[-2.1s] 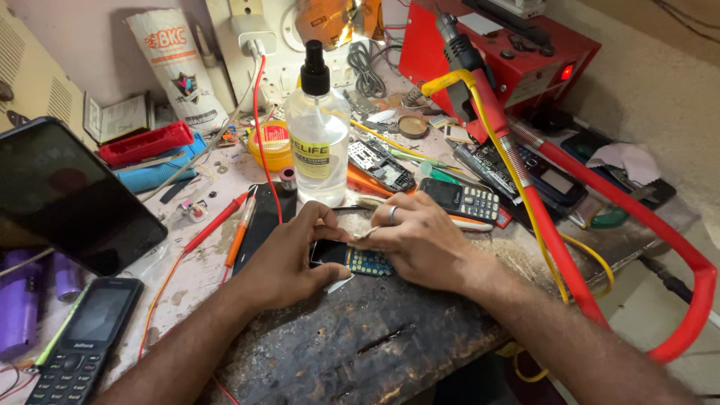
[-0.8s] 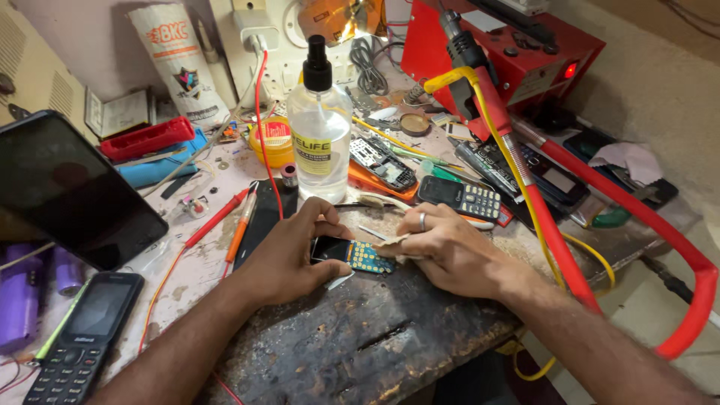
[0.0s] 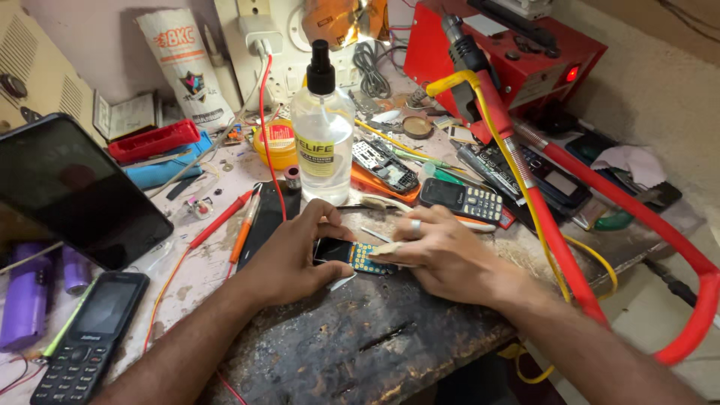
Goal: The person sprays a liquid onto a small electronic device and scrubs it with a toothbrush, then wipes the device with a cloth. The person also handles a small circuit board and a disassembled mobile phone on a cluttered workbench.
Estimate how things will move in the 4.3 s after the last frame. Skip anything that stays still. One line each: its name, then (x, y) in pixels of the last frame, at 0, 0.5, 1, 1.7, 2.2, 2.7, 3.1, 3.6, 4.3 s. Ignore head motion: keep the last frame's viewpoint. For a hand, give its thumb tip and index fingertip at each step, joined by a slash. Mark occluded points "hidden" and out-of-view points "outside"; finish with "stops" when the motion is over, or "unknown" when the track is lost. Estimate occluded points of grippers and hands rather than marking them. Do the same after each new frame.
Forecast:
beige wiping cloth: (386, 250) (390, 250) (408, 250) (405, 251) (394, 253) (408, 243) (408, 243) (386, 240) (381, 238)
right hand: (408, 266)/(373, 258) (414, 266)/(375, 259) (429, 266)/(398, 256) (426, 263)/(389, 260) (420, 268)/(387, 263) (426, 258)/(395, 253) (423, 254)/(388, 252) (407, 257)/(382, 253) (396, 254)/(363, 250)

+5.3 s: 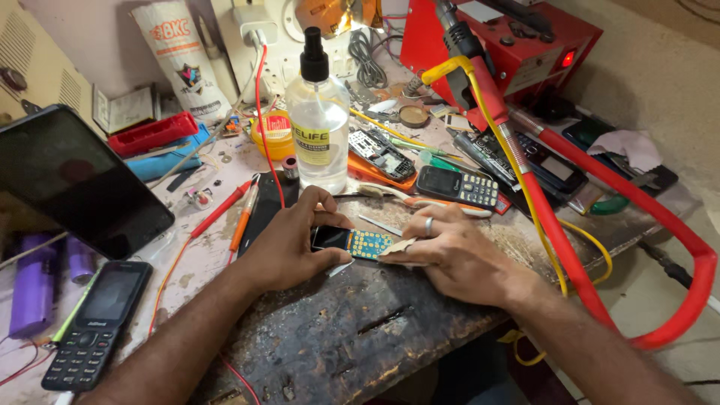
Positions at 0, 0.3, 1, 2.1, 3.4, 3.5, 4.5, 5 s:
clear spray bottle with yellow label: (318, 127) (318, 127) (318, 127) (318, 127) (318, 126) (288, 118) (158, 184) (166, 178)
beige wiping cloth: (397, 247) (368, 243) (373, 233) (449, 180) stops
white perforated keypad sheet: (366, 143) (366, 143) (366, 143) (364, 131) (395, 249) (398, 247) (388, 252) (374, 255)
blue phone circuit board with screen: (351, 242) (350, 239) (351, 239) (332, 223) (338, 217) stops
left hand: (346, 260)/(328, 212) (345, 261)/(328, 210) (345, 261)/(327, 208) (328, 242)/(310, 190) (351, 141)/(291, 94) (320, 142)/(263, 92) (194, 207)/(135, 146) (324, 243)/(300, 208)
right hand: (418, 263)/(384, 259) (387, 259)/(356, 256) (388, 247)/(362, 243) (361, 149)/(348, 122) (376, 269)/(385, 234) (378, 263)/(392, 228) (399, 244)/(393, 226) (390, 252)/(383, 224)

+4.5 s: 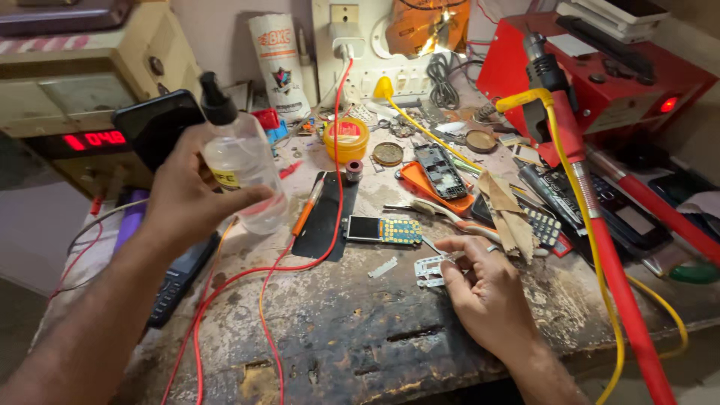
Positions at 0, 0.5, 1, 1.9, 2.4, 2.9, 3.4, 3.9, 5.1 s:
white perforated keypad sheet: (432, 271) (418, 271) (374, 226) (406, 265) (408, 261) (411, 263) (409, 259) stops
left hand: (267, 192)/(232, 131) (373, 248)/(358, 211) (366, 217)/(369, 203) (400, 253)/(403, 244) (405, 255)/(410, 247) (419, 266)/(395, 262) (411, 273)/(404, 265) (408, 267)/(402, 260) (415, 270)/(409, 260)
right hand: (445, 266)/(442, 248) (434, 272)/(432, 243) (392, 273)/(390, 261) (424, 278)/(429, 268) (451, 257)/(453, 251) (449, 265)/(445, 247) (456, 269)/(454, 255) (468, 261)/(459, 247) (439, 259)/(442, 255)

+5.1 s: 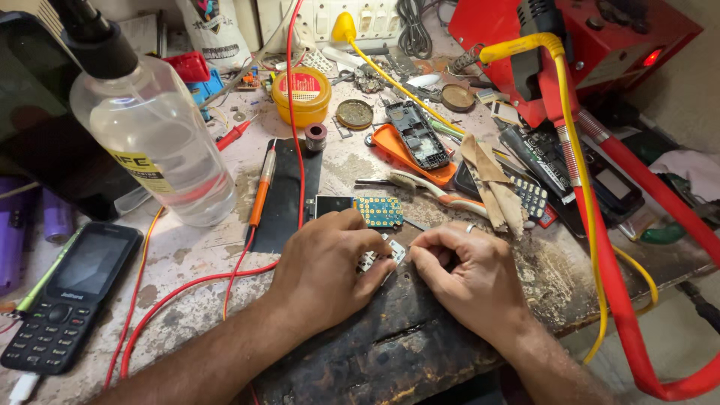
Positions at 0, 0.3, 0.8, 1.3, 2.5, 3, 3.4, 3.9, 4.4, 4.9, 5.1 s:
right hand: (417, 251)/(419, 246) (414, 252)/(417, 249) (413, 253)/(419, 248) (417, 250)/(420, 246) (415, 258)/(415, 252) (412, 258)/(414, 251) (412, 266)/(412, 260) (411, 264)/(413, 257) (410, 269)/(413, 264) stops

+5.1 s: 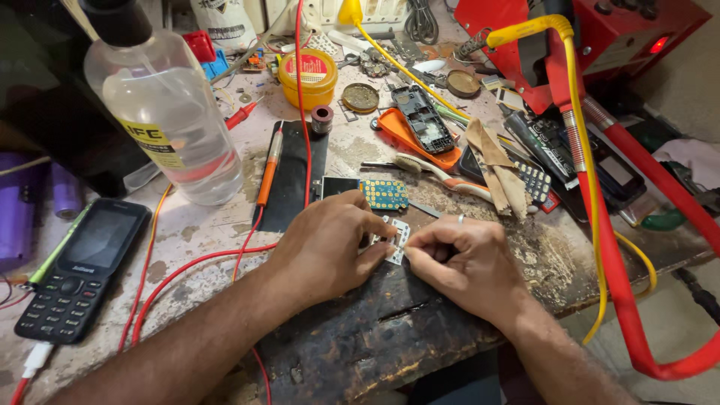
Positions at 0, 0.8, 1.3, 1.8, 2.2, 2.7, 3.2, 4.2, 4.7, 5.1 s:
left hand: (385, 253)/(391, 236) (384, 254)/(389, 237) (387, 255)/(386, 239) (388, 252)/(372, 246) (390, 253)/(373, 247) (390, 253)/(385, 241) (389, 255)/(384, 246) (378, 252)/(376, 244) stops

